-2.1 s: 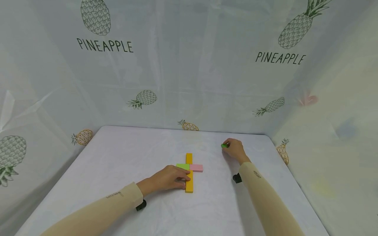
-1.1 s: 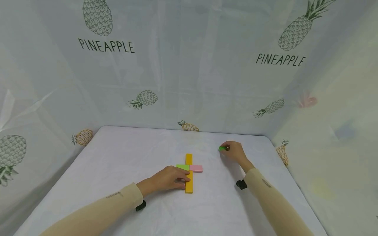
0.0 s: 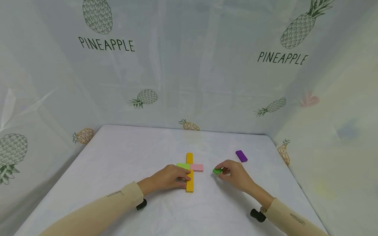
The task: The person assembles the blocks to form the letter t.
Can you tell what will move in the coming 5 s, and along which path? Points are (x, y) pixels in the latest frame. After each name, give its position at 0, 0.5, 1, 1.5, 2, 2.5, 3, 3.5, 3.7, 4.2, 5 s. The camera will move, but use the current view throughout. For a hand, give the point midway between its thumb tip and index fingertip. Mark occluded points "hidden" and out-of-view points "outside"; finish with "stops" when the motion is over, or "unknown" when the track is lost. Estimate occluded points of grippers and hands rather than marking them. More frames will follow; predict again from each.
green square block: (217, 171) (211, 181) (206, 191) (200, 196) (196, 199) stops
right hand: (219, 175) (213, 186) (207, 198) (201, 203) (197, 206) stops

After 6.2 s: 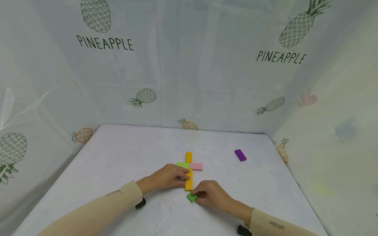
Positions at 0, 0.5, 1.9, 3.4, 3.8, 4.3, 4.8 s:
purple rectangular block: (240, 155) (240, 155) (241, 155) (240, 155) (237, 159) (230, 166) (226, 174)
right hand: (194, 202) (200, 195) (241, 157) (242, 158) (240, 162) (233, 170) (228, 178)

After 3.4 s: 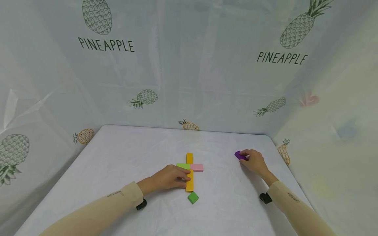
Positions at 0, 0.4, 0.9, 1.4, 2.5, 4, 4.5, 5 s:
purple rectangular block: (241, 156) (238, 160) (231, 167) (226, 175) (213, 192) (209, 201) stops
right hand: (243, 159) (241, 163) (234, 171) (229, 179) (215, 197) (210, 209) stops

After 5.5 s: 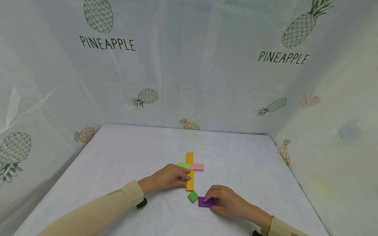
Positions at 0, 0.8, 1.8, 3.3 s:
left hand: (189, 185) (189, 185) (189, 185) (180, 178)
right hand: (208, 210) (207, 210) (207, 210) (213, 198)

